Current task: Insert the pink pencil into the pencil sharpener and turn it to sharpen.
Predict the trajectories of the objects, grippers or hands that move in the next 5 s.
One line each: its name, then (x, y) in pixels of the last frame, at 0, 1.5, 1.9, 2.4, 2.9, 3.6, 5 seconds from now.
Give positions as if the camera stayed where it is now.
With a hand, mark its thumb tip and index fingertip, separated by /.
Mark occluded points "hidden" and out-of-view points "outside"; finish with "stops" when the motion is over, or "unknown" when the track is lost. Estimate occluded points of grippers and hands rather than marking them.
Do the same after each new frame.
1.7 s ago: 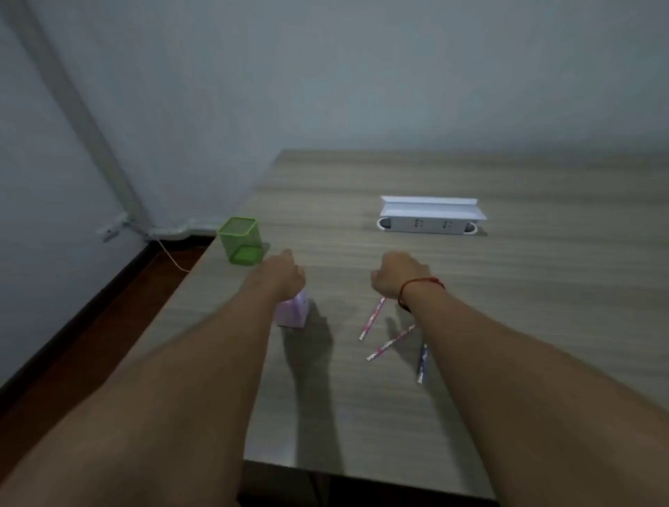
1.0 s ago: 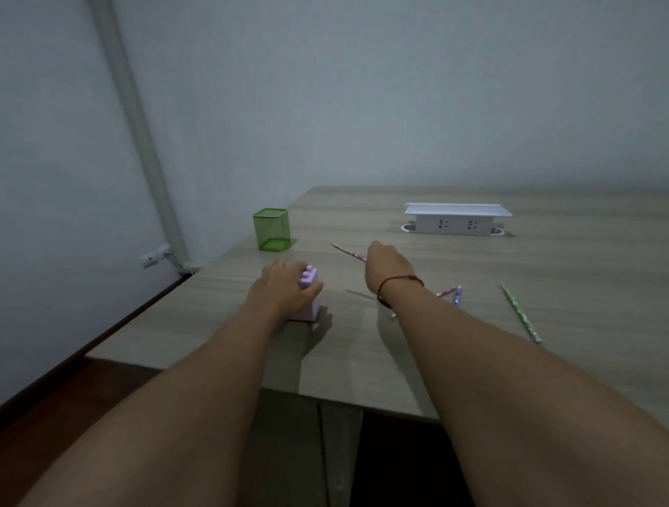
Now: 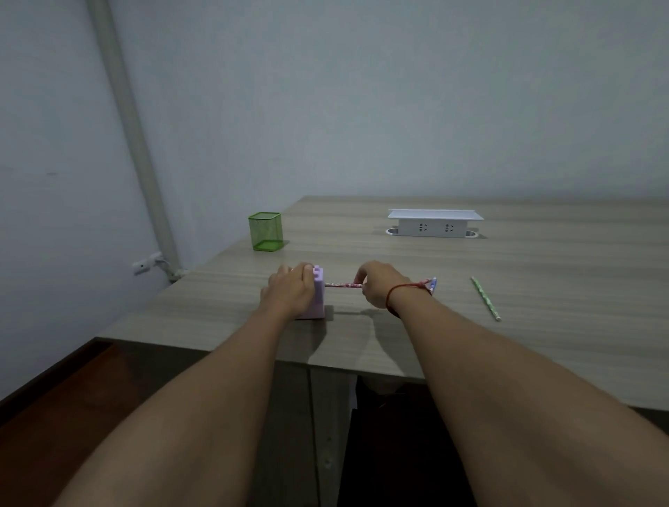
lilac pencil sharpener: (314, 294) (299, 300) (299, 295) (299, 293) (299, 286) (297, 292) (297, 292)
pink patterned pencil: (346, 285) (360, 278) stops
left hand: (304, 265)/(309, 268) (281, 307)/(284, 311) (282, 307)/(282, 302) (271, 285)/(280, 287) (266, 265)/(277, 264) (277, 311)/(281, 303) (277, 302)/(281, 295)
right hand: (371, 286)/(355, 285) (308, 321)/(291, 266) (297, 317)/(295, 274) (296, 316)/(292, 273) (295, 308)/(298, 270) (293, 315)/(292, 270) (295, 313)/(293, 268)

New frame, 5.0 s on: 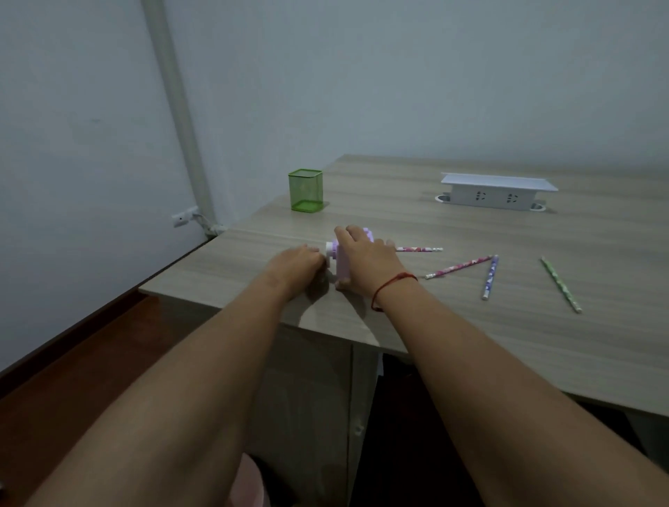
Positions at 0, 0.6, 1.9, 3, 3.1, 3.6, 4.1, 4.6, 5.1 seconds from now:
left hand: (320, 269)/(324, 261) (314, 226)/(322, 227) (311, 243)/(320, 242) (315, 261)/(323, 258) (316, 265)/(322, 264) (324, 280)/(329, 271) (314, 230)/(322, 230) (309, 238)/(321, 236) (327, 278)/(329, 275)
right hand: (339, 282)/(339, 233) (343, 273)/(343, 230) (341, 277)/(341, 230) (343, 272)/(342, 235) (342, 271)/(343, 235) (340, 276)/(339, 232) (346, 273)/(344, 231) (345, 266)/(344, 231) (344, 265)/(342, 232)

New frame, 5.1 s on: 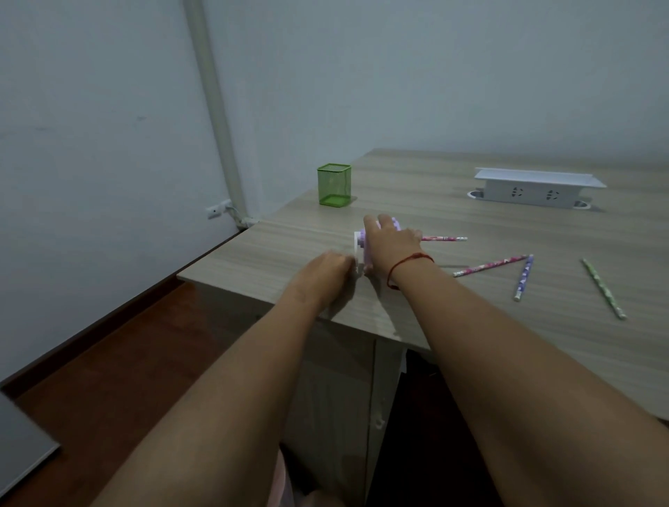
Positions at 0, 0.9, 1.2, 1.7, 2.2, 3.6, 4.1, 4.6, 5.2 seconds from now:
pink patterned pencil: (440, 238) (440, 238) (440, 238) (440, 238) (440, 238) (440, 238) (440, 238) (440, 238) (422, 241)
left hand: (352, 272)/(354, 270) (343, 254)/(354, 250) (350, 269)/(353, 263) (338, 223)/(349, 222) (342, 245)/(350, 245) (347, 240)/(351, 239) (338, 234)/(345, 238) (348, 257)/(350, 253) (349, 236)/(343, 245)
right hand: (370, 261)/(369, 227) (371, 263)/(370, 227) (369, 269)/(367, 227) (371, 259)/(368, 220) (369, 261)/(369, 224) (369, 261)/(369, 224) (368, 261)/(370, 223) (372, 248)/(371, 219) (407, 231)/(404, 234)

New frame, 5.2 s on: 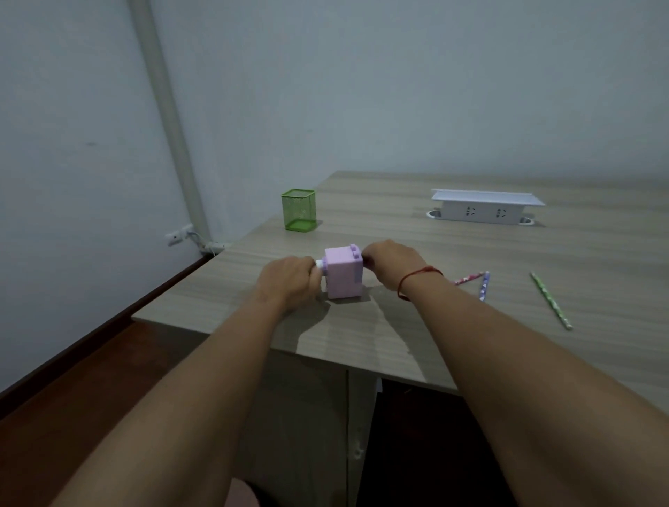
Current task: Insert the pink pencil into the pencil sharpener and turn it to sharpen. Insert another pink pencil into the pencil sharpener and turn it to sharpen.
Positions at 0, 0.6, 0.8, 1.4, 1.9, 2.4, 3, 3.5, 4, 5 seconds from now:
lilac pencil sharpener: (343, 272) (345, 274) (347, 274) (351, 277) (374, 281) stops
pink patterned pencil: (387, 264) (370, 268) (372, 269) (446, 254) (421, 277) (433, 293) (438, 300) stops
pink patterned pencil: (466, 279) (466, 279) (466, 279) (466, 279) (466, 279) (466, 279) (459, 311) (431, 287) (429, 288) (401, 277)
left hand: (315, 264)/(310, 272) (332, 246)/(333, 249) (335, 248)/(335, 250) (338, 253)/(335, 256) (356, 256)/(360, 260) stops
right hand: (371, 256)/(369, 259) (381, 261)/(378, 259) (388, 263)/(384, 262) (453, 264)/(459, 265) (408, 257)/(419, 259) (431, 280)/(437, 276) (465, 281)/(468, 273) (461, 285)/(449, 282) (467, 287)/(452, 286) (415, 271)/(406, 269)

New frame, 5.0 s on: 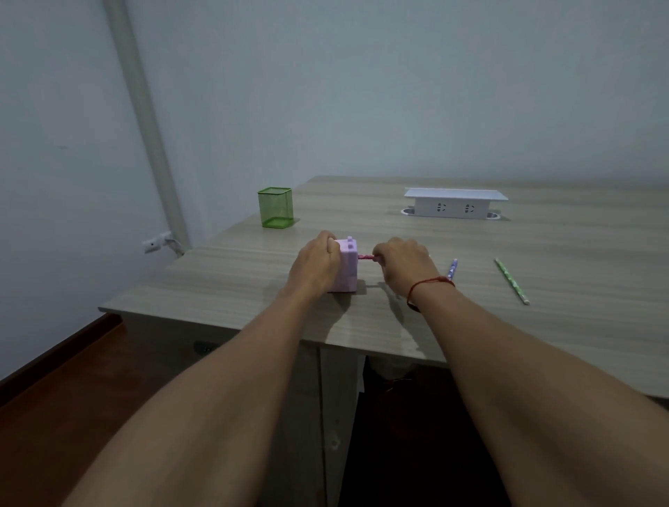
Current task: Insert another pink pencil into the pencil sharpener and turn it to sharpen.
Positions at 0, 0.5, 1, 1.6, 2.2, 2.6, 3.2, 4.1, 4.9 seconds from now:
lilac pencil sharpener: (345, 264) (334, 270) (328, 264) (327, 259) (324, 260) (327, 260) (327, 257) stops
pink patterned pencil: (369, 257) (397, 250) stops
left hand: (328, 237)/(333, 244) (304, 279)/(314, 276) (309, 280)/(310, 290) (298, 236)/(305, 237) (306, 286)/(307, 285) (308, 282)/(310, 281) (292, 242)/(303, 243) (306, 281)/(310, 276) (300, 230)/(304, 229)
right hand: (384, 254)/(377, 254) (351, 279)/(322, 225) (331, 283)/(330, 246) (326, 279)/(329, 243) (328, 267)/(329, 242) (322, 282)/(327, 242) (323, 282)/(328, 238) (326, 273)/(327, 237) (325, 271)/(329, 235)

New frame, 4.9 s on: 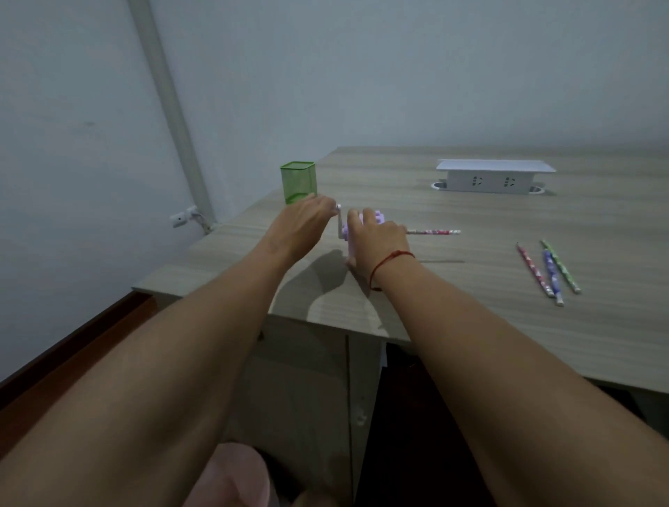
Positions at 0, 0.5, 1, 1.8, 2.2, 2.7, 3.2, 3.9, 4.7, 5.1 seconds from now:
left hand: (327, 210)/(330, 208) (334, 265)/(338, 263) (333, 216)/(329, 223) (337, 267)/(336, 263) (329, 232)/(335, 231) (327, 202)/(329, 202) (335, 257)/(338, 253) (325, 221)/(328, 224) (334, 257)/(336, 254) (327, 225)/(329, 228)

